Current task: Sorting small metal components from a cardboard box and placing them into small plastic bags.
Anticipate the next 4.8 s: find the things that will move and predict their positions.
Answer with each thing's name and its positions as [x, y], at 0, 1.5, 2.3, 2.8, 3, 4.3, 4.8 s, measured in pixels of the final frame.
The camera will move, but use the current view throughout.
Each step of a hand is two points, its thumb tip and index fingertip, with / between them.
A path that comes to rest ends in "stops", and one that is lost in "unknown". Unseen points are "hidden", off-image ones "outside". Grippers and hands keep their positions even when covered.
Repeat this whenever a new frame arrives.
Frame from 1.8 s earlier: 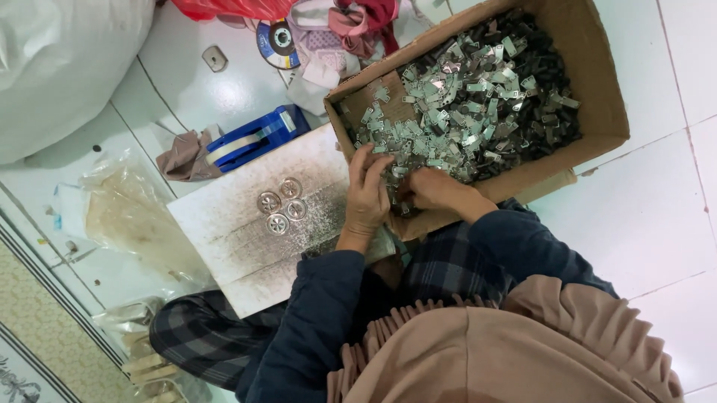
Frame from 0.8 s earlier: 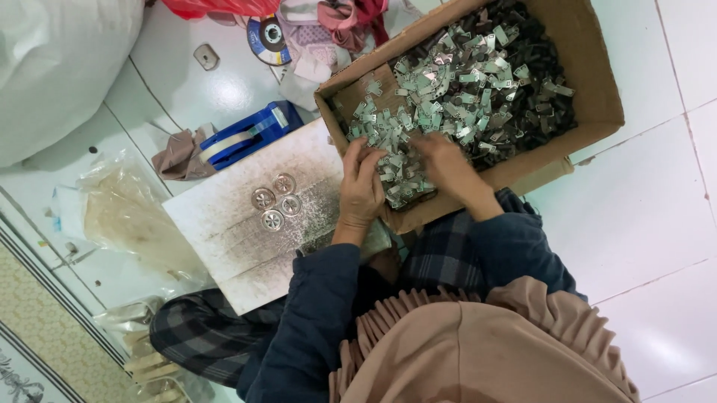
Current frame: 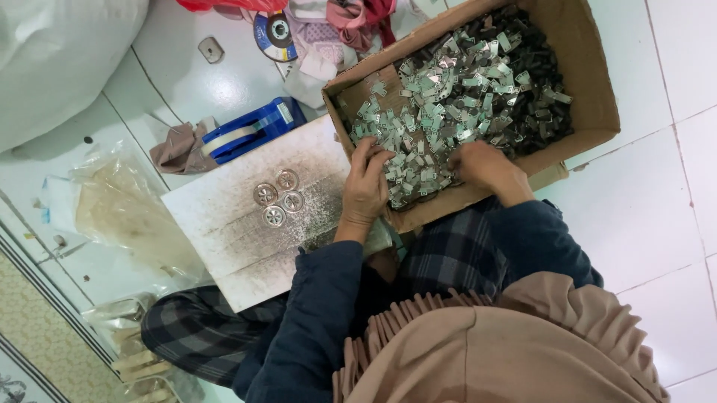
pair of round metal discs: hidden hidden [404, 168] [406, 176] [376, 201] [300, 232] [300, 232]
left hand: [375, 163]/[393, 152] [375, 165]/[390, 153] [381, 166]/[393, 155] [397, 177]/[391, 161] [369, 203]/[364, 183] [405, 181]/[412, 180] [398, 185]/[409, 178]
right hand: [459, 167]/[454, 170] [413, 182]/[423, 182] [411, 168]/[409, 162] [415, 167]/[413, 164] [384, 197]/[380, 193] [427, 201]/[435, 202] [413, 184]/[416, 188]

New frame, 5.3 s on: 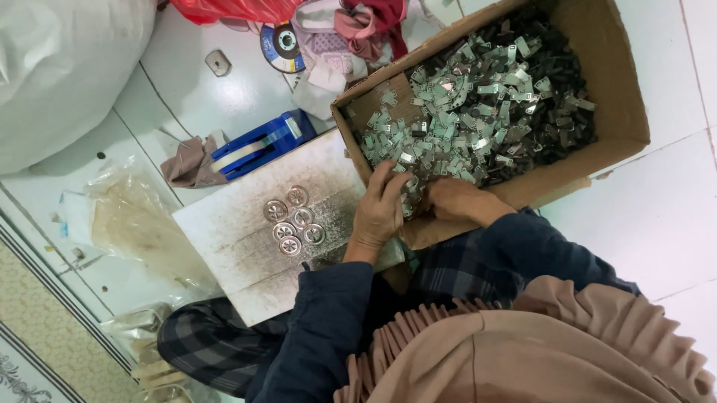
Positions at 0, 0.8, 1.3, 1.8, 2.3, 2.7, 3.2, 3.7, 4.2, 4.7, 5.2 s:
bunch of round metal discs: hidden hidden hidden hidden hidden [455, 219] [421, 179] [423, 180] [424, 181] [421, 182] [436, 176]
left hand: [392, 188]/[411, 173] [392, 190]/[408, 174] [392, 192]/[408, 174] [392, 190]/[407, 174] [394, 189]/[409, 175] [394, 191]/[409, 174] [417, 191]/[412, 184] [412, 187]/[406, 186] [417, 192]/[411, 170] [412, 190]/[407, 181] [409, 193]/[404, 187]
right hand: [435, 208]/[431, 202] [444, 200]/[447, 197] [447, 201]/[450, 199] [445, 206]/[453, 198] [450, 225]/[454, 231] [465, 221]/[465, 223] [438, 176]/[425, 173] [471, 179]/[479, 183] [440, 177]/[436, 175] [437, 179]/[434, 171] [446, 173]/[448, 165]

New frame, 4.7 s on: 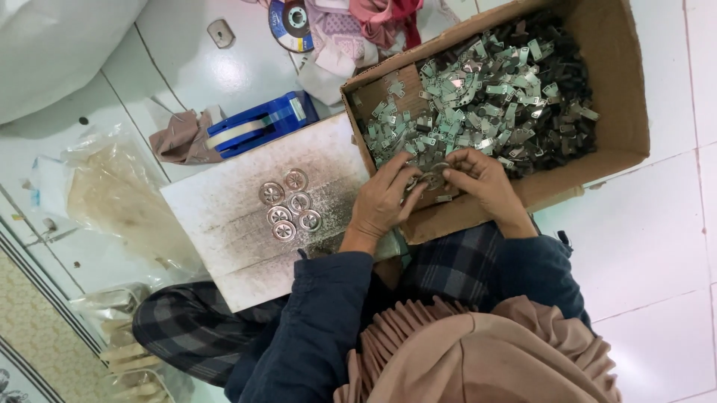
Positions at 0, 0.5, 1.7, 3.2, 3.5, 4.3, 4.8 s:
bunch of round metal discs: [431, 174] [448, 169] [315, 241] stops
left hand: [423, 180]/[418, 171] [420, 182]/[416, 177] [296, 247]/[280, 231] [425, 209]/[421, 213] [423, 210]/[419, 217] stops
right hand: [447, 172]/[443, 164] [458, 166]/[460, 158] [336, 230]/[331, 216] [484, 173]/[483, 177] [448, 155]/[435, 125] [459, 151]/[447, 127] [458, 116]/[442, 91]

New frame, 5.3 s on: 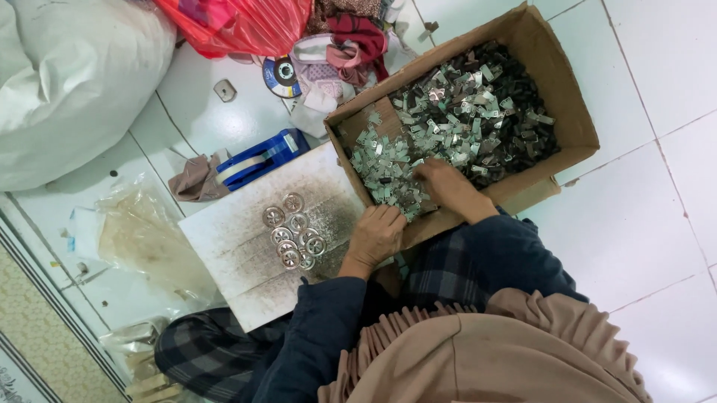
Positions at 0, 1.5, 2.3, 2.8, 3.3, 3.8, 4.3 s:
left hand: [402, 216]/[397, 226] [376, 207]/[386, 198] [375, 207]/[384, 193] [376, 209]/[388, 194] stops
right hand: [430, 180]/[415, 173] [395, 171]/[381, 165] [416, 130]/[400, 112] [391, 182]/[385, 173] [435, 181]/[415, 171] [427, 201]/[420, 198] [428, 187]/[417, 180]

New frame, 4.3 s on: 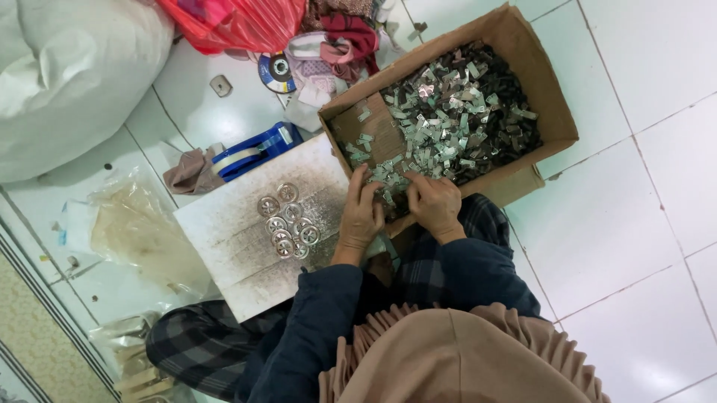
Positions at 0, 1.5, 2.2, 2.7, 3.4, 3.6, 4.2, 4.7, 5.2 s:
small clear plastic bag: hidden [217, 261] [246, 300] [111, 374] outside outside [183, 342] [197, 323] [214, 300]
round slotted metal disc: [269, 206] [269, 206] [269, 206] [269, 206] [269, 206] [269, 206] [267, 197] stops
left hand: [371, 197]/[382, 186] [231, 263]/[231, 268] [228, 307]/[224, 308] [107, 382]/[95, 384] outside outside [163, 340]/[154, 331] [183, 325]/[175, 316] [196, 300]/[194, 289]
right hand: [417, 178]/[406, 172] [258, 284]/[245, 290] [245, 281]/[242, 278] [287, 224]/[282, 208] [210, 267]/[198, 244] [204, 250]/[191, 224] [270, 195]/[263, 181] [271, 192]/[273, 171] [264, 196]/[264, 177]

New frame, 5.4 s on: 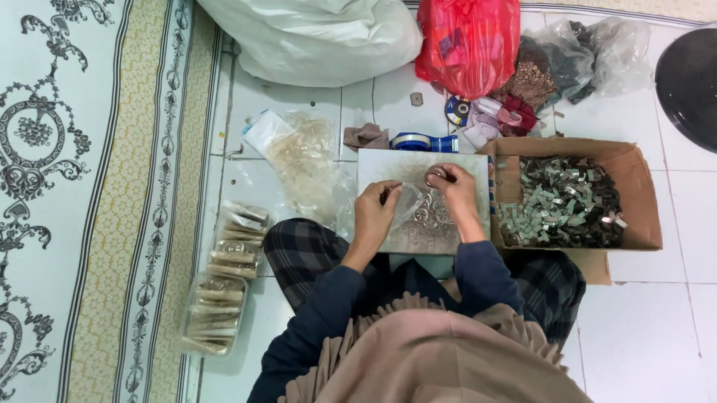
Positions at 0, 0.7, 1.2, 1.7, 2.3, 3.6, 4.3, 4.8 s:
small clear plastic bag: [407, 204] [397, 196] [407, 204] [399, 196] [421, 206] [422, 197] [408, 187] [406, 188]
bunch of round metal discs: [430, 216] [430, 216] [430, 216] [430, 216] [433, 225] [446, 213] [450, 185] [440, 195]
left hand: [397, 189]/[397, 186] [378, 180]/[381, 172] [394, 191]/[395, 189] [382, 182]/[386, 179] [405, 193]/[406, 191] [404, 181]/[406, 178] [387, 171]/[391, 166] [385, 170]/[390, 165]
right hand: [426, 179]/[433, 167] [425, 199]/[430, 185] [437, 197]/[440, 190] [433, 190]/[433, 180] [427, 234]/[436, 221] [439, 217]/[447, 208] [442, 187]/[447, 177] [438, 196]/[446, 189]

